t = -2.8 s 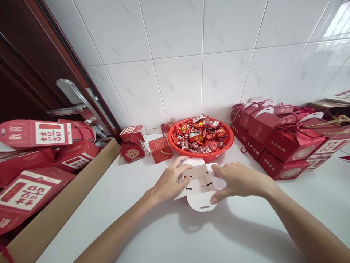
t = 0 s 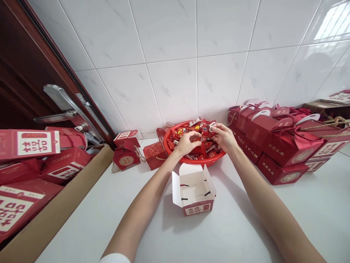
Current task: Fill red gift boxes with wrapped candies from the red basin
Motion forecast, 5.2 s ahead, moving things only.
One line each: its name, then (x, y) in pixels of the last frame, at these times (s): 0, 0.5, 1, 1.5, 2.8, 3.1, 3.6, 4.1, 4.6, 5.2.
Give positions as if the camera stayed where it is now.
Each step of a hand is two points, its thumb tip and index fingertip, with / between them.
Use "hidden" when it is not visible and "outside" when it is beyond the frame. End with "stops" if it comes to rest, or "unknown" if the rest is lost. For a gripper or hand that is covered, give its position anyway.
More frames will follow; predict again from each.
bunch of red and white wrapped candies: (211, 130) (218, 127) (215, 129) (211, 131) stops
left hand: (200, 142)/(202, 137) (206, 147)/(205, 146) (202, 133)/(201, 127) (203, 133)/(203, 130) (201, 131)/(198, 125) (203, 131)/(200, 124) (203, 136)/(200, 126) (202, 139)/(199, 131) (201, 134)/(197, 124) (201, 134)/(201, 131)
right hand: (211, 127)/(214, 127) (218, 123)/(222, 125) (214, 124)/(218, 126) (214, 125)/(215, 126) (215, 125)/(218, 128) (214, 126)/(216, 127) (212, 126)/(215, 127) stops

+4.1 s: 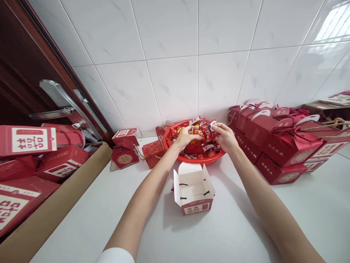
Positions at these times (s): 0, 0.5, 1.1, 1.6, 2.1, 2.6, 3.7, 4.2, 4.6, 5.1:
bunch of red and white wrapped candies: (211, 131) (210, 132) (210, 131) (209, 131) (208, 131) (212, 130) (215, 126) (186, 162) (187, 178) (191, 186)
small wrapped candy: hidden hidden hidden (198, 128) (198, 128) (196, 127) (196, 168) hidden hidden hidden
left hand: (202, 139)/(199, 130) (201, 133)/(197, 123) (201, 134)/(201, 130) (204, 131)/(204, 130) (203, 129)/(203, 130) (202, 130)/(202, 124) (194, 158)/(198, 158) unknown
right hand: (212, 127)/(215, 127) (211, 127)/(214, 128) (211, 127)/(214, 127) (209, 128)/(212, 128) (209, 127)/(209, 128) (213, 122)/(214, 127) (219, 117)/(216, 120) (185, 159)/(195, 163) (185, 174)/(196, 176) (191, 173)/(194, 179)

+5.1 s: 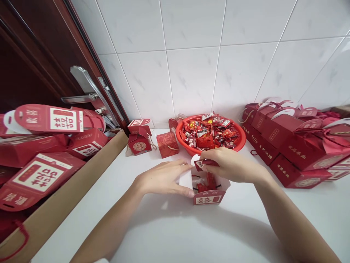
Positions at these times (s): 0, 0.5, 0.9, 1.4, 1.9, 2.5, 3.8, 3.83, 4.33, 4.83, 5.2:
red gift box with white label and red cord handles: (208, 186) (208, 186) (207, 187) (210, 190) (210, 187) (210, 193) (217, 196) (218, 197) hidden outside outside
left hand: (197, 195)/(197, 173) (197, 195)/(198, 176) (202, 183)/(201, 170) (206, 189)/(212, 183) (205, 181)/(202, 156) (209, 187)/(208, 181) (221, 221)/(225, 162) (221, 223)/(226, 164) (214, 195)/(225, 183) (211, 186)/(217, 187) (211, 186)/(216, 188)
right hand: (205, 165)/(207, 170) (215, 172)/(207, 166) (217, 185)/(211, 178) (216, 207)/(215, 192) (216, 185)/(222, 181) (212, 193)/(218, 179) (213, 174)/(216, 173) (215, 173)/(217, 174) outside outside outside

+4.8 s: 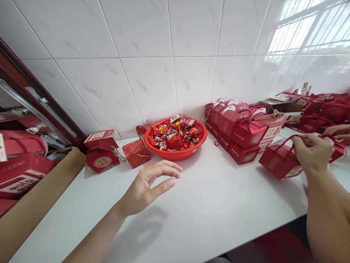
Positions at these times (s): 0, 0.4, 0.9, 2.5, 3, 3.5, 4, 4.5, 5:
red gift box with white label and red cord handles: (283, 160) (271, 155) (254, 155) stops
red gift box with round gold emblem and tan rope handles: (102, 156) (102, 156) (102, 156) (102, 156) (105, 154) (145, 202) (179, 191) (176, 200) (169, 198)
right hand: (291, 137)/(292, 139) (278, 137)/(280, 139) unknown

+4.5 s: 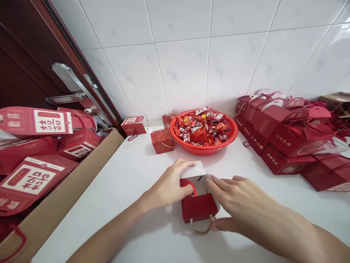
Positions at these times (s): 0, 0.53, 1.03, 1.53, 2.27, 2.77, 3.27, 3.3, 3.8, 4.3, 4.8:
red gift box with round gold emblem and tan rope handles: (198, 196) (194, 194) (198, 191) (208, 186) (213, 180) (230, 151) (229, 148) (228, 148) (222, 190) (203, 172) (202, 177)
left hand: (193, 187)/(197, 165) (182, 184)/(191, 156) (181, 193)/(200, 167) (194, 194)/(202, 167) (205, 193)/(203, 164) (207, 163)/(202, 141) (213, 165)/(207, 129) (211, 166)/(205, 128) (195, 178)/(194, 174) (185, 180)/(188, 181) (198, 171)/(199, 164)
right hand: (210, 224)/(210, 193) (210, 220)/(198, 179) (204, 187)/(204, 174) (213, 189)/(213, 181) (232, 187)/(224, 178) (234, 124)/(230, 127) unknown

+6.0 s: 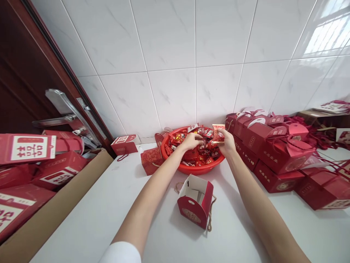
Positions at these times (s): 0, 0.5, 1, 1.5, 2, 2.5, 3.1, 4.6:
bunch of red and orange candy packets: (218, 134) (214, 134) (219, 134) (221, 133) (222, 133) (221, 134) (209, 133) (194, 178)
left hand: (203, 143)/(204, 142) (203, 132)/(204, 130) (204, 150)/(207, 147) (205, 146)/(201, 146) (205, 159)/(206, 152) (205, 143)/(207, 139) (198, 140)/(195, 133) (190, 215)/(192, 186)
right hand: (217, 129)/(217, 130) (211, 131)/(211, 129) (217, 129)/(218, 128) (220, 128)/(221, 127) (220, 128)/(221, 127) (219, 128)/(220, 127) (209, 130)/(208, 127) (191, 185)/(187, 180)

